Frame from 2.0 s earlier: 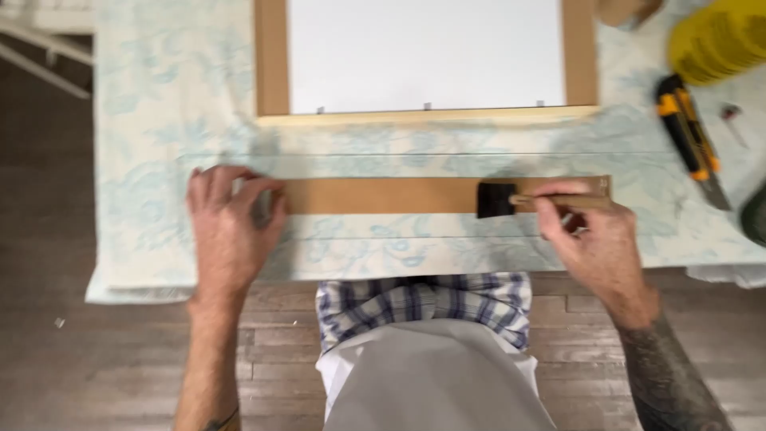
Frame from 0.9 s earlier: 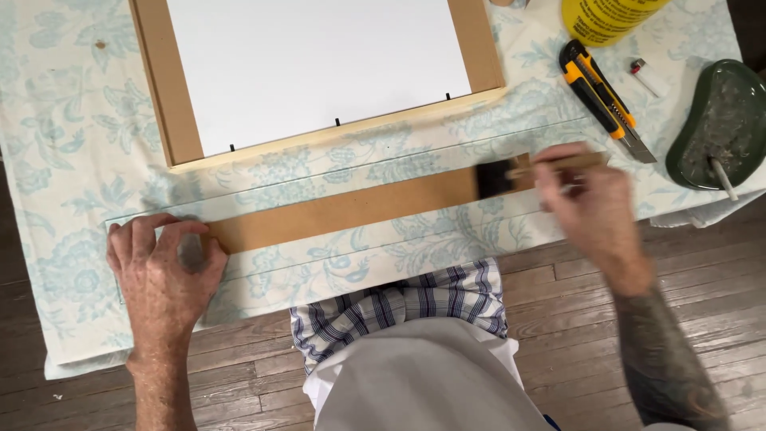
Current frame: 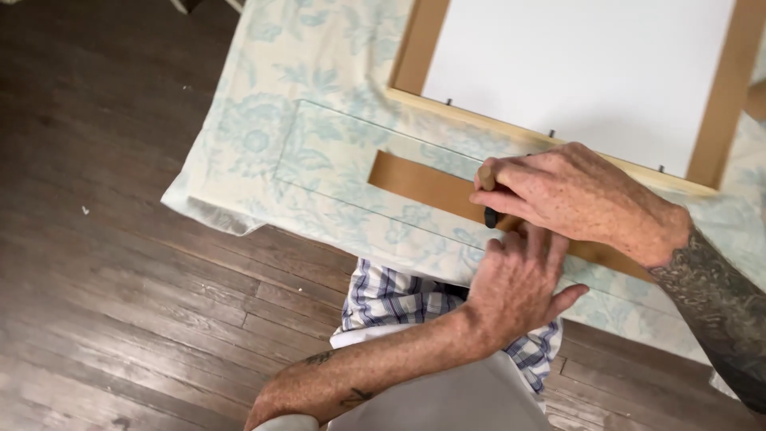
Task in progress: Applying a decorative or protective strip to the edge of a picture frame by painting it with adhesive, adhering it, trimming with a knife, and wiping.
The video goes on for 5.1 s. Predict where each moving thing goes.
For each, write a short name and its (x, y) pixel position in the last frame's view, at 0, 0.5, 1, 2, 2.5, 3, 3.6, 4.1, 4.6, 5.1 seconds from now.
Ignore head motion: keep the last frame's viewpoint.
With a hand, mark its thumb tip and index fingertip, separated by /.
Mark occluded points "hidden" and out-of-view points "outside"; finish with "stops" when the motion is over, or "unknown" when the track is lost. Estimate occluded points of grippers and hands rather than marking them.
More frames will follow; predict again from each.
black foam brush with wooden handle: (490, 198) (362, 143) (411, 176) (343, 130) outside hidden hidden hidden hidden hidden
brown paper tape strip: (515, 220) (515, 220) (515, 220) (515, 220) (515, 220) (529, 217) (535, 214) (559, 190) (586, 173) (540, 129)
left hand: (586, 290)/(549, 226) (584, 287)/(542, 233) (577, 287)/(539, 232) (572, 287)/(542, 227) (533, 252)/(544, 219) (532, 238)/(541, 216) (521, 226)/(536, 199) (398, 183)/(407, 136) (390, 128)/(396, 89) (388, 79)/(386, 45)
right hand: (543, 176)/(475, 183) (354, 150)/(359, 143) (431, 155)/(396, 160) (337, 139)/(341, 135) outside outside (691, 284)/(694, 270) unknown

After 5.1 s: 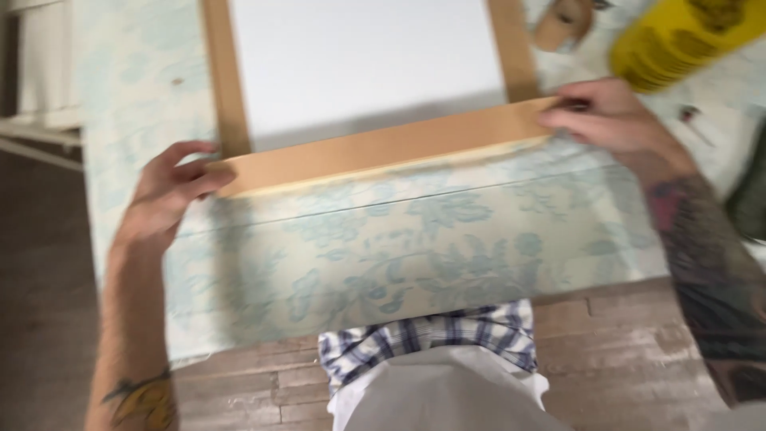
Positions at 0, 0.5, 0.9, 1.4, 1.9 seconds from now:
right hand: (540, 119)/(537, 114) (530, 123)/(542, 128) (531, 124)/(556, 131) (533, 124)/(554, 132) (535, 127)/(571, 132)

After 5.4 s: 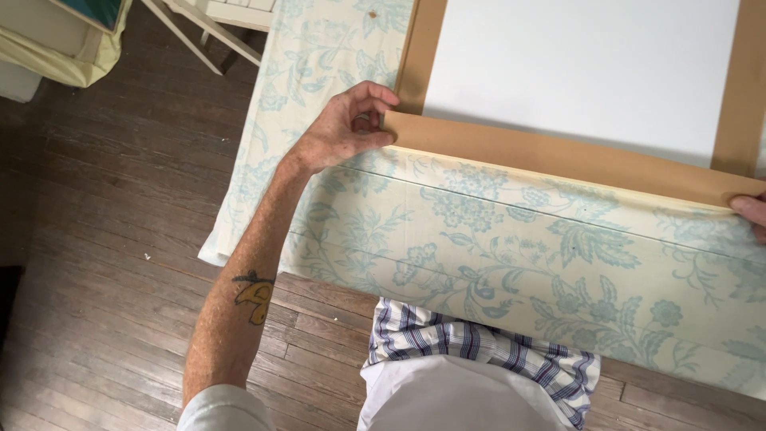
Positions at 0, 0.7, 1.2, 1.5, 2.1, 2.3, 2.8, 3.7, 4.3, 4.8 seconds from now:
brown paper tape strip: (569, 159) (563, 157) (563, 157) (551, 153) (556, 153) (560, 153) (562, 151) (570, 143) (568, 144) (566, 149)
left hand: (394, 140)/(397, 105) (390, 138)/(395, 102) (391, 137)/(399, 104) (387, 138)/(393, 100) (385, 134)/(390, 99) (386, 133)/(390, 99) (386, 131)/(375, 110) (495, 192)/(492, 152) (471, 190)/(473, 149) (418, 176)/(413, 143)
right hand: (734, 199)/(731, 197) (734, 199)/(762, 191) (733, 198)/(756, 198) (729, 200)/(747, 197) (728, 197)/(746, 195) (725, 190)/(747, 188) (733, 200)/outside (529, 207)/(522, 180) (511, 202)/(506, 168) (616, 224)/(629, 191)

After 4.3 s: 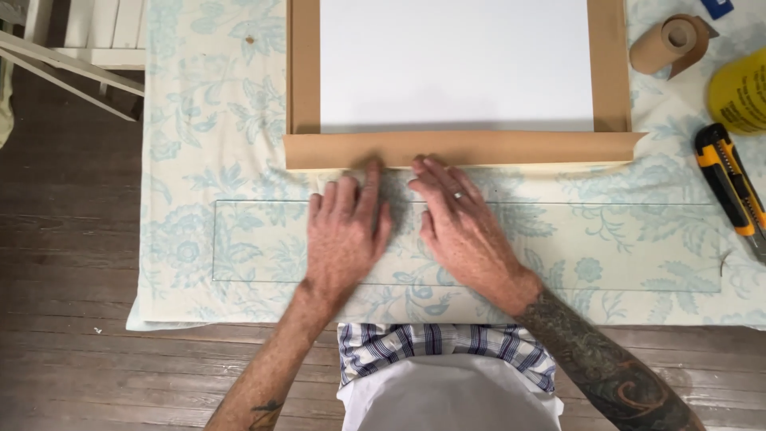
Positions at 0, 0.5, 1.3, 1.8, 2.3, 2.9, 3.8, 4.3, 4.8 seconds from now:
left hand: (387, 207)/(378, 168) (332, 205)/(319, 173) (321, 201)/(296, 168) (318, 197)/(292, 156) (324, 191)/(282, 146) (342, 198)/(280, 147) (344, 192)/(291, 134) (334, 209)/(286, 158) (303, 210)/(296, 166)
right hand: (426, 211)/(410, 182) (524, 211)/(526, 179) (616, 213)/(633, 175) (618, 199)/(636, 148) (605, 192)/(624, 137) (577, 200)/(643, 134) (574, 201)/(647, 129) (423, 245)/(434, 172) (333, 219)/(312, 163)

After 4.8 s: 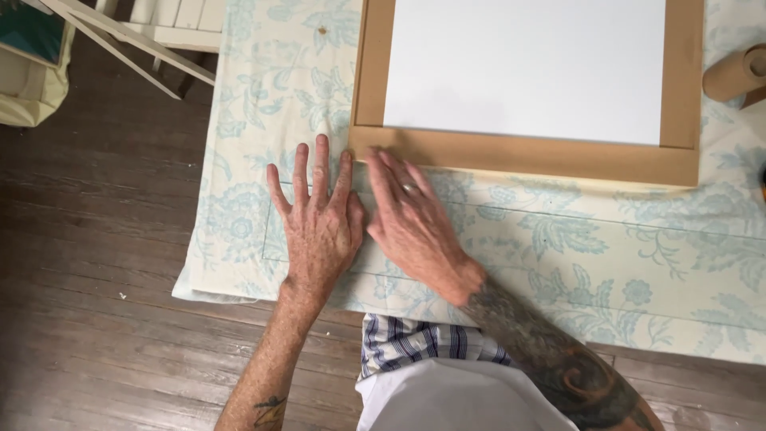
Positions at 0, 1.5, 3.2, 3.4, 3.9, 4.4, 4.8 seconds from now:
yellow and black utility knife: outside outside outside outside outside (749, 249) (735, 248)
left hand: (351, 198)/(350, 155) (347, 70)/(318, 41) (415, 127)/(414, 104) (611, 141)/(614, 113) (664, 163)/(695, 140) (662, 173)/(706, 141) (702, 152)/(717, 152)
right hand: (378, 210)/(368, 153) (715, 87)/(728, 71) outside outside (730, 277)/outside (691, 267)/(687, 241) (681, 268)/(676, 236)

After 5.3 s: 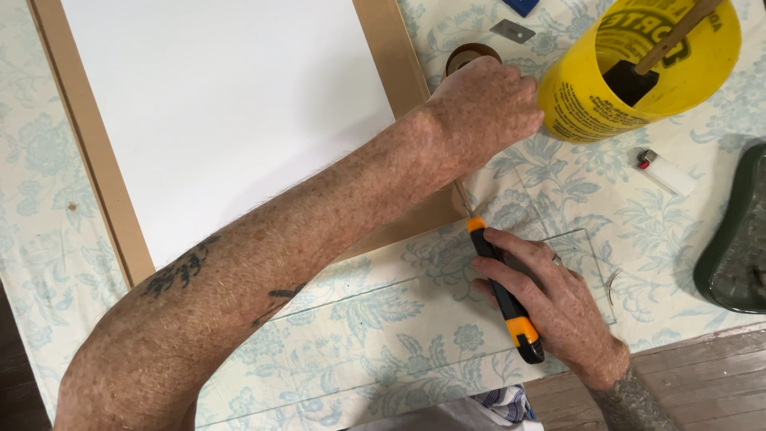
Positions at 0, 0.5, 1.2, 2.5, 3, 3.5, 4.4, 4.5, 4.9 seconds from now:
yellow and black utility knife: (503, 283) (503, 282) (501, 284) (512, 320) (495, 337) (475, 367) outside stops
left hand: (485, 137)/(507, 125) (498, 125)/(502, 122) (499, 131)/(511, 122) (498, 122)/(513, 121) (490, 124)/(514, 114) (165, 253)/(148, 226) (152, 318)/(126, 289) stops
right hand: (480, 289)/(477, 258) (479, 283)/(487, 253) (482, 283)/(486, 255) (492, 321)/(501, 289) (491, 325)/(494, 286) (492, 318)/(524, 291) (139, 379)/(118, 361) stops

